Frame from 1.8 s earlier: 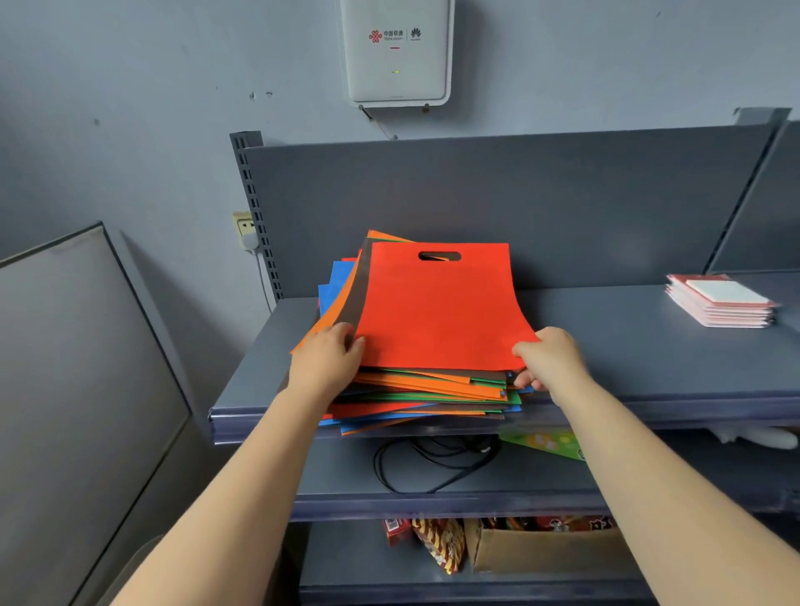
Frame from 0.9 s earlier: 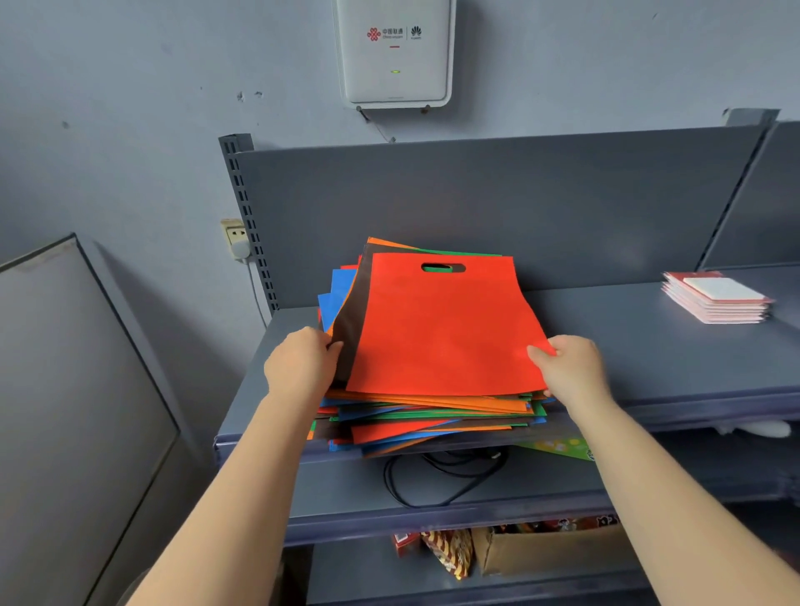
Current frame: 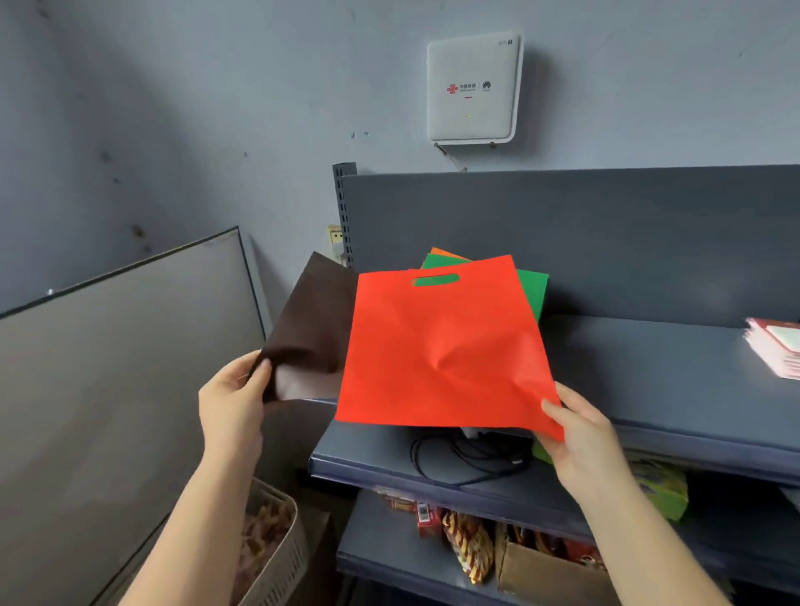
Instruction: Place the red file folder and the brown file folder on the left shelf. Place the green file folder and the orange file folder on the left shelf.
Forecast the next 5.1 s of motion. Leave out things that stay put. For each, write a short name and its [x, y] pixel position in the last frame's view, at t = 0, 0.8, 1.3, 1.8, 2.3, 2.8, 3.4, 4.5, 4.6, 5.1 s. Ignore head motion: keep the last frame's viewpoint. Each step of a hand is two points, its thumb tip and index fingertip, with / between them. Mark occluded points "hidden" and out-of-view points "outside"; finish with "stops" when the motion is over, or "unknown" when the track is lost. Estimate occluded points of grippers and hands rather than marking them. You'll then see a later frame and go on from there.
right hand: [539, 403]/[536, 376] outside unknown

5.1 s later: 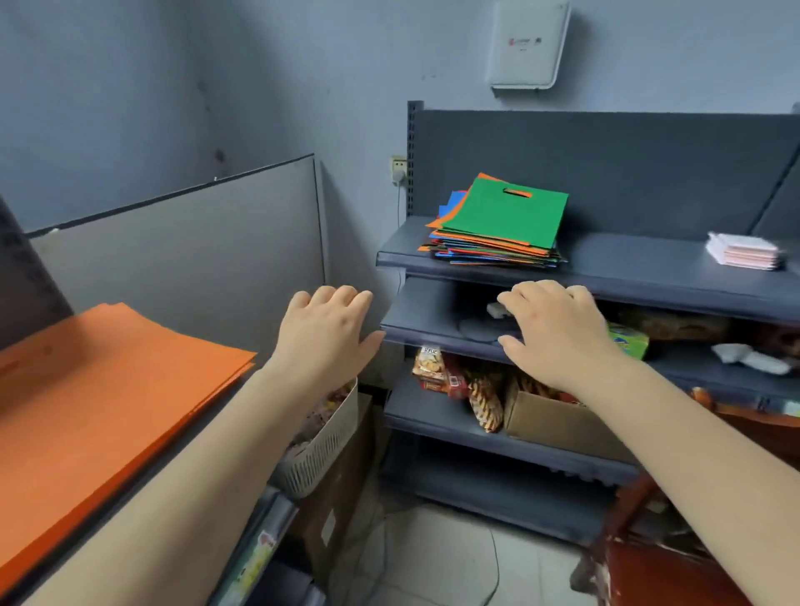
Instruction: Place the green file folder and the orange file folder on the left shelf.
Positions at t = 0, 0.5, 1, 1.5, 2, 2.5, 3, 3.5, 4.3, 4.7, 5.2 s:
green non-woven folder bag: [509, 212] [509, 212] [509, 212] [508, 208] [521, 215] [520, 212] [523, 194] [419, 195] [93, 292] [44, 282] outside
orange non-woven folder bag: [445, 219] [445, 219] [445, 219] [445, 219] [461, 211] [457, 210] [436, 213] [312, 229] outside [34, 458] [25, 456]
left hand: [382, 327]/[368, 291] [453, 252]/[447, 232] [472, 245]/[466, 230] [485, 238]/[480, 234] [446, 225]/[437, 226] [436, 216]/[436, 215] [399, 209]/[408, 198] [253, 229]/[265, 214] outside outside unknown
right hand: [494, 330]/[496, 294] [541, 266]/[551, 242] [544, 245]/[549, 238] [542, 239]/[547, 249] [567, 240]/[569, 242] [567, 235]/[568, 238] [575, 233]/[576, 221] [477, 238]/[479, 225] [248, 335]/[241, 317] [218, 320]/[211, 301] [120, 360]/[105, 338]

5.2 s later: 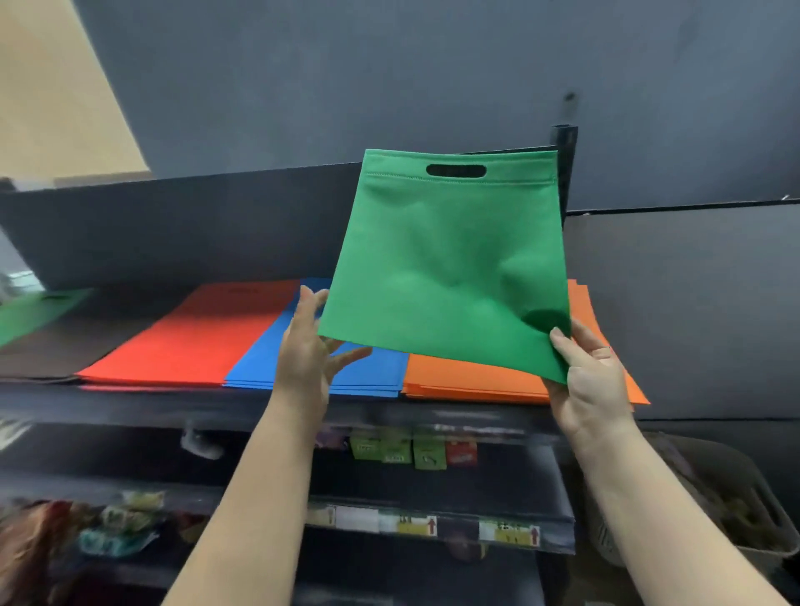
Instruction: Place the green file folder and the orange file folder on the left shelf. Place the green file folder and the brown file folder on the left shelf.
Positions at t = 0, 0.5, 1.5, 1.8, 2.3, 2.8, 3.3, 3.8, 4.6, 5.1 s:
green non-woven folder bag: [452, 260] [190, 307] outside outside outside outside outside hidden hidden hidden
left hand: [310, 285]/[348, 288] [97, 383]/[94, 366] outside outside outside outside outside [48, 440]/[97, 381] outside outside
right hand: [545, 330]/[548, 311] [324, 350]/[318, 332] outside outside outside outside/[20, 328] [6, 345]/[27, 319] [27, 533]/[76, 483] unknown

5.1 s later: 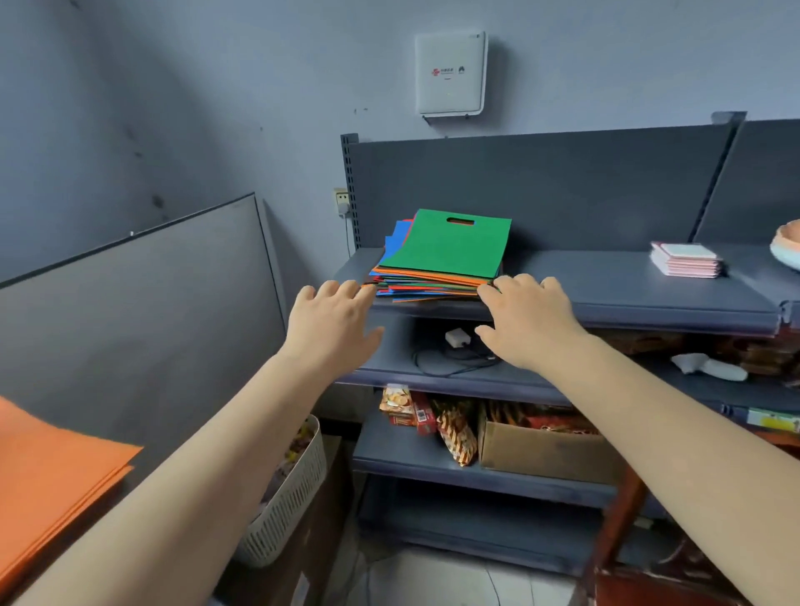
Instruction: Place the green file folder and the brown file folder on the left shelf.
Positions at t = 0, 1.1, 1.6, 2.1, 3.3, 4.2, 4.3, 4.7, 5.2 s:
green non-woven folder bag: [450, 244] [452, 246] [474, 243] [464, 228] [126, 286] hidden hidden hidden hidden
brown non-woven folder bag: hidden [455, 280] [410, 242] [396, 246] outside hidden hidden hidden hidden
left hand: [385, 321]/[373, 281] [417, 266]/[418, 261] [406, 261]/[391, 258] [377, 239]/[375, 238] outside unknown
right hand: [470, 320]/[481, 288] [482, 264]/[510, 268] [520, 257]/[521, 254] [513, 246]/[509, 236] [245, 313]/[231, 294] unknown

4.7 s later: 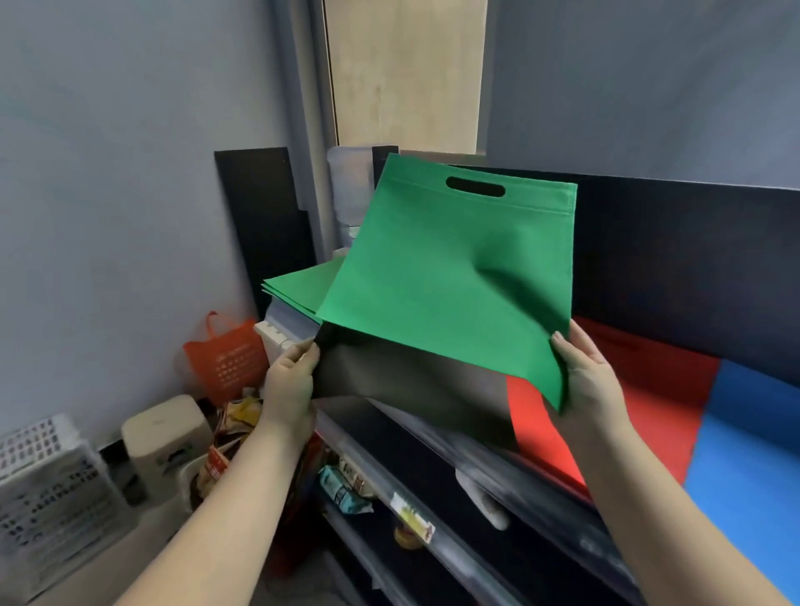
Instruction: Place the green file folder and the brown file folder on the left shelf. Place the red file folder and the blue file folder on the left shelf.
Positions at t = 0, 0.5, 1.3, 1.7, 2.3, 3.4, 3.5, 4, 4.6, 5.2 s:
green non-woven folder bag: [462, 269] [475, 244] [417, 240] [371, 263] [380, 287] stops
brown non-woven folder bag: [406, 375] [383, 311] [367, 306] stops
left hand: [318, 345]/[328, 339] [327, 300]/[333, 299] [312, 225]/[328, 235] [301, 255]/[303, 248] [311, 262]/[316, 247] outside unknown
right hand: [544, 337]/[541, 308] [493, 301]/[496, 278] [432, 267]/[432, 247] [372, 268]/[373, 256] [357, 282]/[384, 273] unknown

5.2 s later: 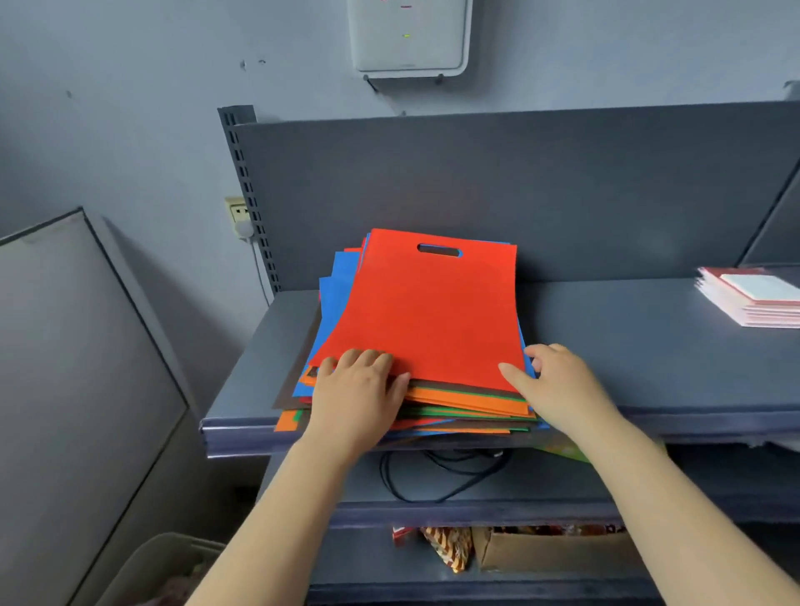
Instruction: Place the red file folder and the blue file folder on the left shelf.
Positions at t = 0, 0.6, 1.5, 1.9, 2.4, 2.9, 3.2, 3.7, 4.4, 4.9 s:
red non-woven folder bag: [428, 310] [451, 308] [455, 303] [452, 295] [343, 360] hidden hidden hidden hidden hidden
blue non-woven folder bag: [525, 356] [356, 305] [352, 305] [310, 298] [64, 433] hidden hidden hidden hidden hidden
left hand: [405, 368]/[390, 358] [357, 343]/[339, 333] [314, 326]/[315, 330] [248, 347]/[268, 335] outside unknown
right hand: [499, 360]/[521, 357] [538, 343]/[542, 343] [539, 328]/[530, 328] [549, 341]/[539, 318] [477, 426]/[462, 398] unknown

